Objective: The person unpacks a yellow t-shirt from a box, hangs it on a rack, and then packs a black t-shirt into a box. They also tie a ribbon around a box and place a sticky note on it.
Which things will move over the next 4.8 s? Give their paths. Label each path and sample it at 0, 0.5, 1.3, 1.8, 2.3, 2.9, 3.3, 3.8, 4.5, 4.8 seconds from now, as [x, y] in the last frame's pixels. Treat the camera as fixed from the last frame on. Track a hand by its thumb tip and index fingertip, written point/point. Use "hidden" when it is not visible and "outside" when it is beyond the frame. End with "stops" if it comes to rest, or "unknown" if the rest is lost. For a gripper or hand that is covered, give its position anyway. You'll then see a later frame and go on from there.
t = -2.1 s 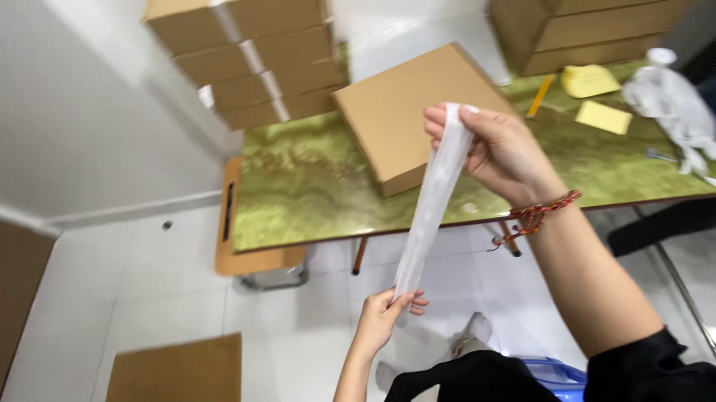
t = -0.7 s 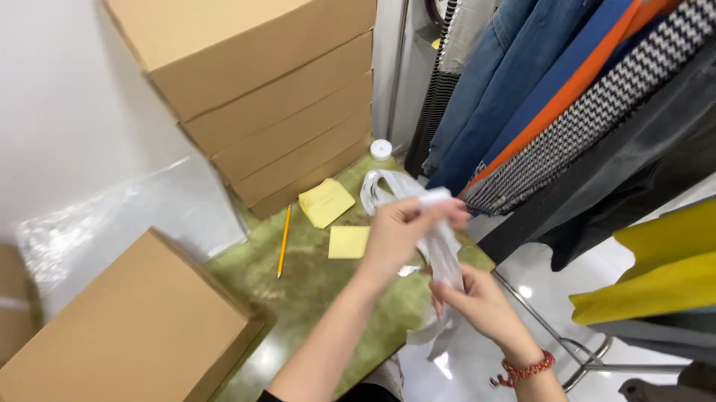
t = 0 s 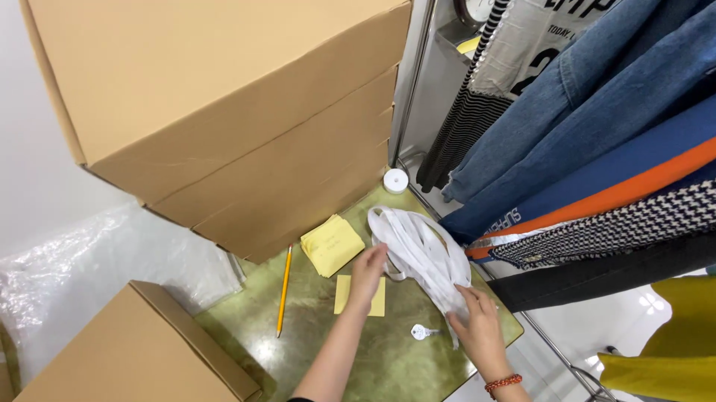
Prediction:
brown cardboard box with hinged lid: [134, 357] [134, 357] [134, 357] [140, 390] outside outside outside outside outside outside
left hand: [384, 249]/[387, 245] [326, 332]/[336, 323] outside outside outside outside outside outside outside outside
right hand: [449, 313]/[457, 285] [401, 369]/[404, 337] outside outside outside outside outside outside outside outside

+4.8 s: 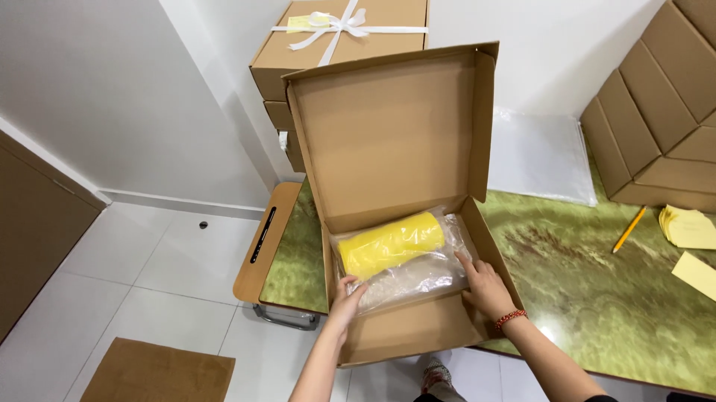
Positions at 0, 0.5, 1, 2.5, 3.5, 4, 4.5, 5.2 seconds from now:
clear plastic zip bag: [403, 266] [404, 240] [417, 255] [437, 309] [480, 326] [482, 329] [524, 330] [516, 377]
yellow polo t-shirt: [390, 245] [401, 234] [422, 259] [443, 302] [443, 311] [451, 309] [476, 317] [434, 326]
left hand: [366, 284]/[359, 279] [320, 241]/[336, 240] [311, 242]/[333, 227] [660, 330]/[619, 311] [391, 345]/[366, 360] [426, 346]/[446, 331] [475, 348]/[467, 365] [410, 376]/[457, 319]
right hand: [467, 293]/[456, 251] [477, 228]/[477, 203] [539, 200]/[520, 181] [638, 312]/[627, 308] [624, 244]/[624, 266] [613, 236]/[605, 256] [504, 370]/[510, 335] [468, 365]/[479, 371]

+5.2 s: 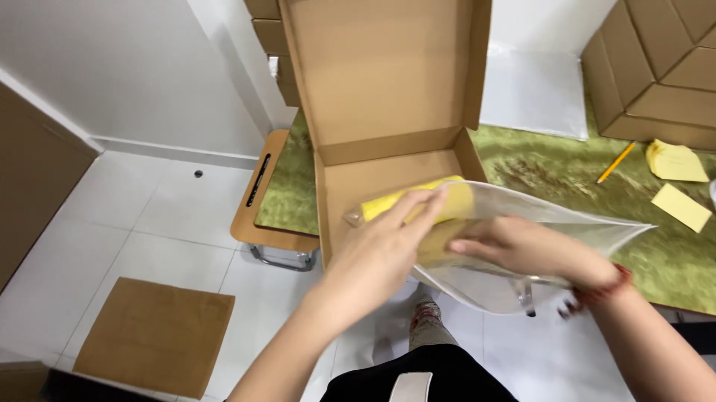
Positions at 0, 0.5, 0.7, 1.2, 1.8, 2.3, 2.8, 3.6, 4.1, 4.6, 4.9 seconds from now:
clear plastic zip bag: [492, 240] [459, 230] [452, 222] [469, 180] [453, 157] [371, 173] [369, 174] [436, 178] hidden hidden hidden
yellow polo t-shirt: [420, 207] [408, 206] [405, 206] [391, 173] [398, 143] [439, 154] [534, 153] [696, 305] outside outside outside
left hand: [395, 247]/[441, 191] [375, 245]/[381, 183] [368, 243]/[378, 205] [343, 211]/[328, 192] [314, 180]/[325, 184] [234, 188]/[244, 187] [238, 208]/[248, 203] [620, 223]/[633, 192] outside outside outside
right hand: [450, 251]/[460, 262] [417, 236]/[419, 184] [419, 201]/[410, 190] [374, 193]/[379, 171] [392, 159]/[389, 163] [452, 165]/[459, 131] [533, 171]/[553, 140] outside/[665, 299] outside outside outside

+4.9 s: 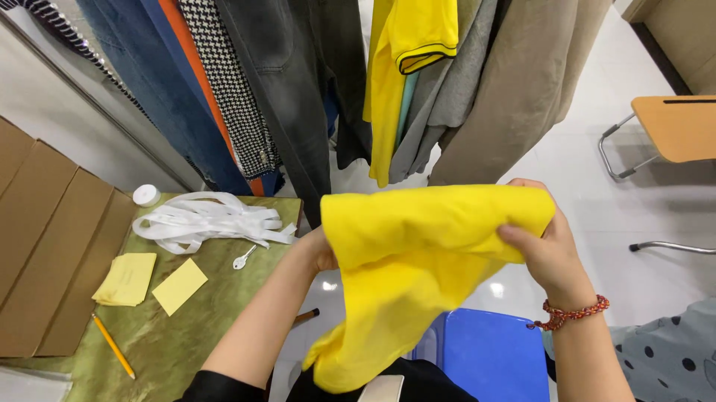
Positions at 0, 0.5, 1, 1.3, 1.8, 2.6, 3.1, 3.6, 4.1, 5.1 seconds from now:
yellow polo t-shirt: [420, 251] [436, 222] [413, 228] [419, 231] [452, 238] [426, 253] [421, 275] [417, 206] [414, 62] [335, 7]
left hand: [353, 190]/[393, 199] [380, 240]/[406, 196] [359, 198]/[374, 196] [342, 198]/[377, 214] [407, 225]/[417, 205] [405, 239]/[397, 216] [429, 203]/[411, 213] [426, 157]/[431, 157] outside/[359, 4] outside
right hand: [500, 227]/[507, 191] [490, 179]/[465, 184] [470, 229]/[548, 136] [483, 204]/[493, 169] [497, 176]/[441, 194] [454, 180]/[441, 204] [429, 206]/[417, 215] [440, 152]/[426, 168] outside/[469, 1] outside

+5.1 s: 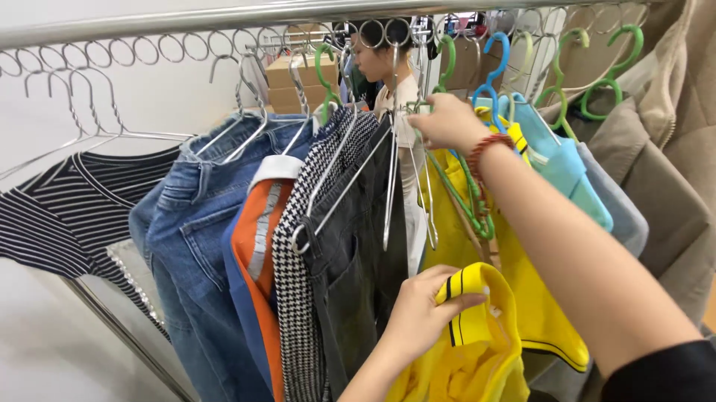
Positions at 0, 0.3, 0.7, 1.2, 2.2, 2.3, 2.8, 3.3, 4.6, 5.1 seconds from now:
yellow polo t-shirt: [470, 341] [461, 340] [483, 356] [533, 394] [541, 398] outside [502, 380] [508, 383] [507, 376] [468, 332]
silver wire hanger: [423, 162] [447, 162] [584, 212] [678, 323] [628, 338] [622, 339] [555, 323] [511, 296] [481, 290] [446, 201]
left hand: [482, 297]/[474, 290] [462, 294]/[451, 301] [484, 288]/[476, 290] [540, 303]/[511, 318] [481, 313]/[474, 309] [482, 314]/[475, 303] [512, 323]/[491, 311] [444, 285]/[436, 271] [451, 286]/[446, 276] [410, 270]/[385, 226]
right hand: [410, 118]/[425, 99] [442, 99]/[438, 75] [596, 131]/[574, 136] outside/[707, 323] [650, 334]/[647, 351] [638, 337]/[641, 356] [563, 327]/[567, 328] [704, 378]/[616, 357] unknown

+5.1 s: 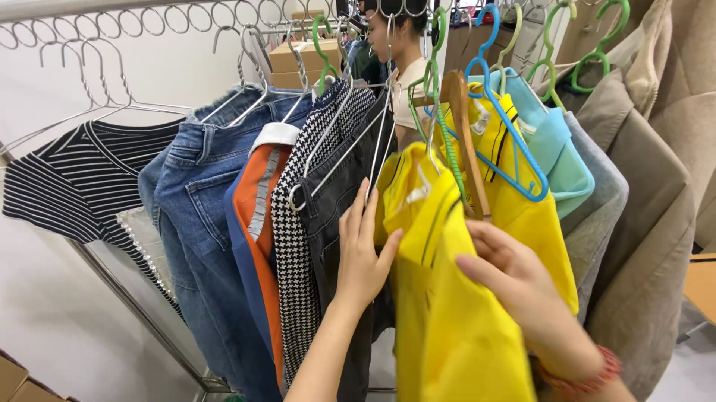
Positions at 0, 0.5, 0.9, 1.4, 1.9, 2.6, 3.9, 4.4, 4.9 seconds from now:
yellow polo t-shirt: [447, 285] [406, 223] [408, 219] [404, 220] hidden hidden hidden hidden hidden
silver wire hanger: [431, 168] [409, 81] [407, 72] hidden hidden hidden hidden hidden hidden
left hand: [397, 231]/[374, 191] [397, 237]/[377, 193] [396, 241]/[378, 199] [404, 340]/[382, 311] outside unknown
right hand: [459, 261]/[447, 232] [406, 171]/[406, 142] [405, 162]/[401, 144] [386, 310]/[399, 267] outside unknown

